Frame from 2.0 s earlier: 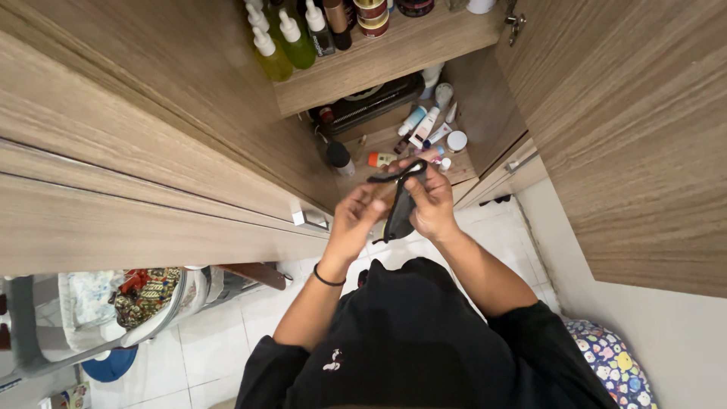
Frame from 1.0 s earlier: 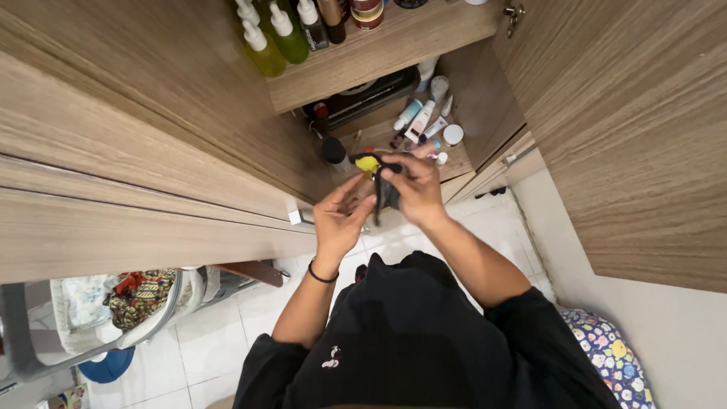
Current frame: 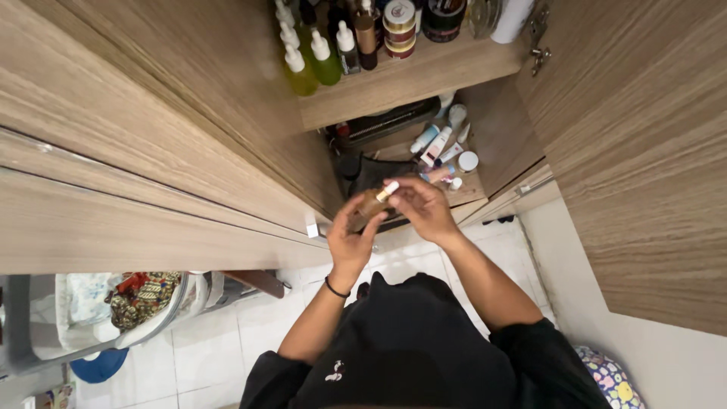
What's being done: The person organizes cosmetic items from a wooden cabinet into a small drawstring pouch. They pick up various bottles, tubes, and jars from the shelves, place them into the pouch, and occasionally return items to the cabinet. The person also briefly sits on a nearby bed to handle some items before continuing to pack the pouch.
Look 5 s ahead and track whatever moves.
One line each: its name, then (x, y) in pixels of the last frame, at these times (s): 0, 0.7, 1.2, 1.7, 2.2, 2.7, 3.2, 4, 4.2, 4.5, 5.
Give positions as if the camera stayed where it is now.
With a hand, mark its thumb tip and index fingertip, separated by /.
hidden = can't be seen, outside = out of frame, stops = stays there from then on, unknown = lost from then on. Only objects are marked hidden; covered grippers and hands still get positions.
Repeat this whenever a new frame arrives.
yellow and grey cloth: (378, 176) (378, 176) (378, 176) (378, 176) (378, 176) (378, 176) (378, 176) (378, 176) (402, 191) (402, 189) (412, 200)
amber dropper bottle with white top: (376, 200) (417, 107) (402, 57) outside hidden hidden hidden hidden hidden hidden hidden
left hand: (383, 217)/(363, 196) (380, 220)/(371, 204) (357, 226)/(356, 224) (359, 209)/(360, 208) (359, 206)/(353, 194) (359, 212)/(354, 198) (375, 213)/(373, 201) (398, 209)/(367, 183) (384, 199)/(367, 181) (387, 210)/(372, 193) (414, 231)/(418, 215)
right hand: (393, 201)/(388, 181) (436, 108)/(434, 93) (421, 44)/(414, 27) outside outside (318, 1)/outside outside/(390, 1) (456, 199)/(461, 195) (419, 219)/(426, 204) (407, 214)/(424, 195) (397, 221)/(394, 202)

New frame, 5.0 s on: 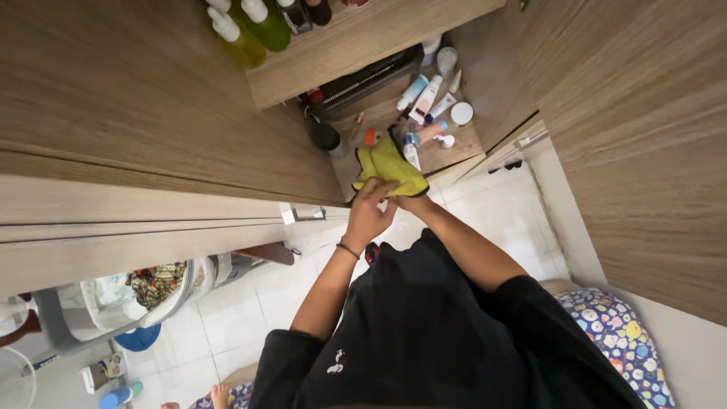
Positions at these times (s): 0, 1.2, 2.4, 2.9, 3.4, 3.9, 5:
yellow and grey cloth: (389, 167) (413, 199) (416, 209) (410, 186) (410, 178) (403, 212) (373, 182)
white spray can with black cap: (327, 139) (327, 139) (327, 139) (323, 136) (335, 140) (375, 230) (329, 144)
left hand: (396, 200)/(398, 182) (417, 309)/(418, 280) (331, 315)/(322, 293) (338, 142)/(315, 122) (348, 150)/(327, 134) (375, 245)/(371, 215) (308, 161)/(298, 125)
right hand: (380, 186)/(375, 166) (389, 201)/(378, 185) (392, 223)/(389, 190) (407, 210)/(396, 168) (386, 186)/(385, 154) (363, 217)/(368, 188) (364, 186)/(354, 178)

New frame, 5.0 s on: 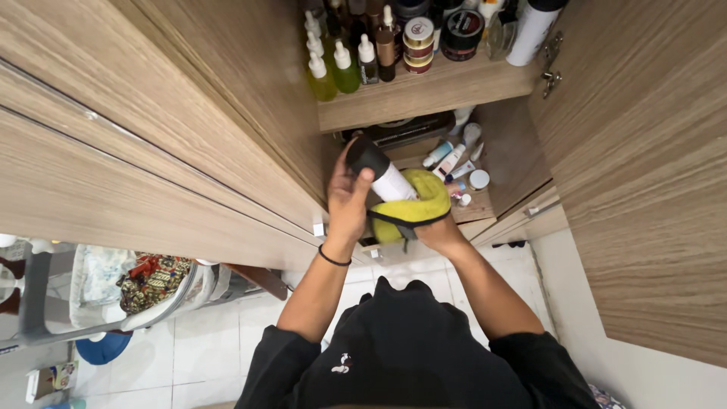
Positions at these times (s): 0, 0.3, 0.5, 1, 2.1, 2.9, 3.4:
yellow and grey cloth: (413, 208) (434, 202) (427, 189) (412, 190) (398, 181) stops
white spray can with black cap: (381, 170) (396, 190) hidden hidden (446, 190) hidden hidden
left hand: (371, 174)/(365, 147) (411, 206)/(394, 171) (413, 219)/(401, 174) (397, 232)/(386, 190) (434, 209)/(434, 164) outside outside
right hand: (405, 210)/(398, 201) (435, 189)/(428, 178) (415, 204)/(418, 182) (407, 185)/(407, 171) (441, 207)/(464, 168) unknown

